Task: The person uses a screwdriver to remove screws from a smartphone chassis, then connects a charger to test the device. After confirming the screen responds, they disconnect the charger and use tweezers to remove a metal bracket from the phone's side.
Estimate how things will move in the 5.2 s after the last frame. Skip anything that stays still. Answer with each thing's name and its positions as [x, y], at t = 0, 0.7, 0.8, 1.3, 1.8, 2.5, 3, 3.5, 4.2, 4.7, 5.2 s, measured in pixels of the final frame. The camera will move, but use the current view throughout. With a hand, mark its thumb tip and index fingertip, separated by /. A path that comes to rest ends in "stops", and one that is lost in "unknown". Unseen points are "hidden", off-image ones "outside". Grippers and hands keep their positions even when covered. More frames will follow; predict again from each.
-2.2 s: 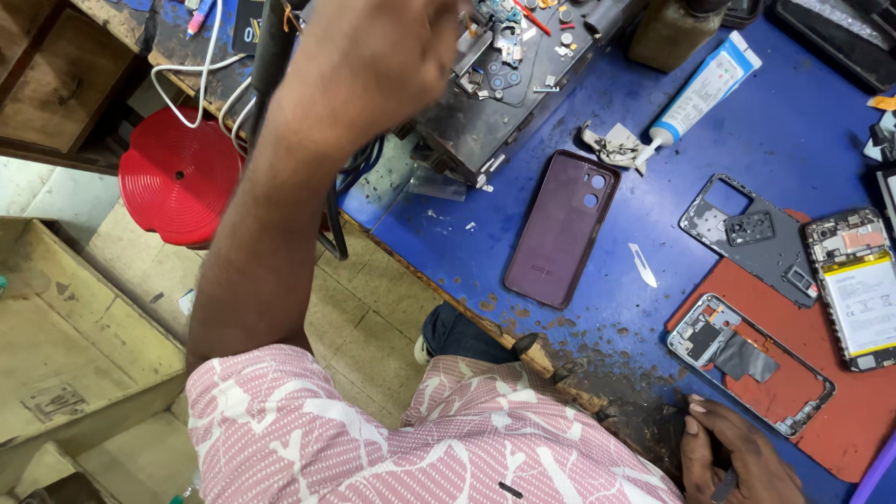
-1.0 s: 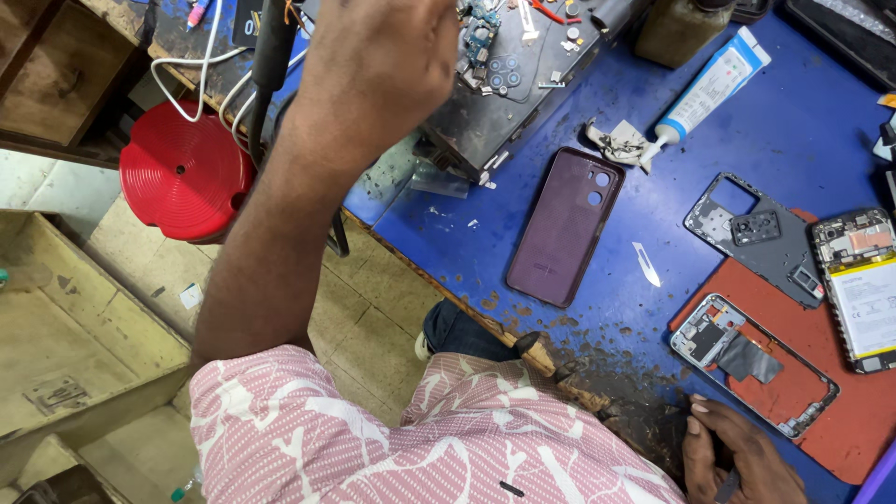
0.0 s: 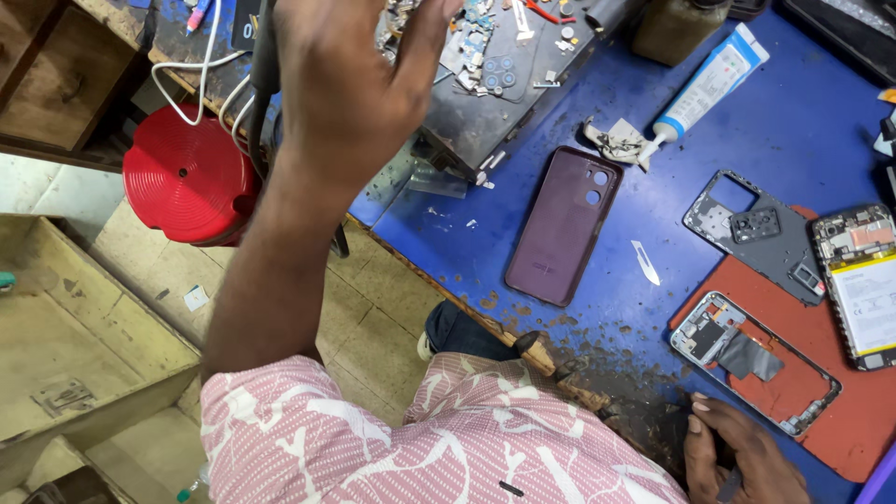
gray phone midframe: [755, 365] [755, 365] [755, 365] [755, 365] [735, 328] [679, 186] [637, 193] stops
opened smartphone with exposed battery: [861, 284] [861, 284] [861, 284] [861, 284] [861, 284] [861, 284] [886, 316] outside [764, 351] [788, 367] [782, 364]
metal tweezers: [729, 482] [737, 481] [759, 473] [827, 430] [807, 418] [831, 444] stops
left hand: [438, 7]/outside [588, 305]/[595, 294] [605, 317]/[622, 299] [652, 336]/[721, 276] [641, 327]/[720, 267] [637, 211]/[672, 147] [663, 250]/[691, 197] [690, 351]/[717, 304] [714, 386]/[726, 300] [723, 390]/[713, 287] [723, 389]/[710, 285]
right hand: [694, 422]/[705, 407] [702, 411]/[705, 413] [718, 409]/[724, 411] [807, 446]/[827, 433] [789, 436]/[809, 423] [816, 365]/[869, 358] unknown

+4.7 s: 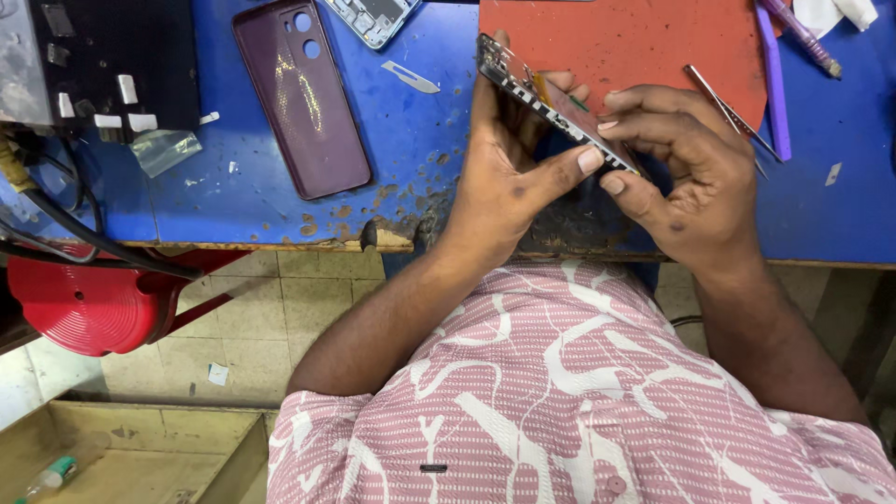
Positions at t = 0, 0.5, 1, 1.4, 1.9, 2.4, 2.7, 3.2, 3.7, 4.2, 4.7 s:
opened smartphone with exposed battery: [563, 112] [561, 112] [535, 110] [561, 118] [563, 113] [569, 111] stops
metal tweezers: [732, 118] [732, 118] [712, 120] [804, 112] [717, 173] [665, 203] [672, 199] [675, 194] [686, 188] [693, 175] [694, 181]
left hand: [589, 158]/[516, 53] [589, 157]/[517, 52] [556, 160]/[497, 42] [574, 173]/[523, 43] [575, 178]/[524, 52] [582, 171]/[530, 51] stops
right hand: [606, 171]/[614, 129] [602, 177]/[612, 130] [687, 142]/[715, 120] [809, 120]/[827, 72] [639, 166]/[666, 151] [591, 172]/[629, 167] [595, 179]/[636, 168] [605, 162]/[636, 161] [609, 157]/[644, 155] [622, 162]/[657, 146] [612, 162]/[657, 149]

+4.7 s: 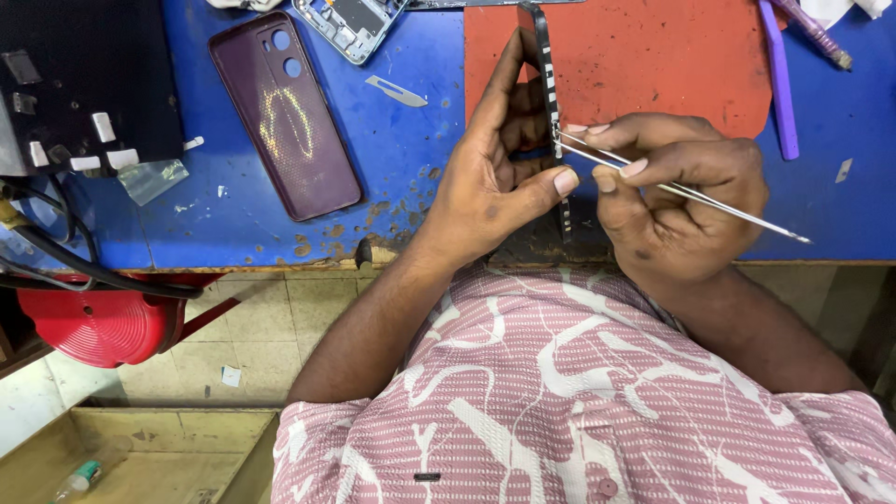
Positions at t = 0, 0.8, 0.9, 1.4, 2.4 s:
metal tweezers: [683, 189] [696, 178] [702, 172] [687, 195] [686, 196]

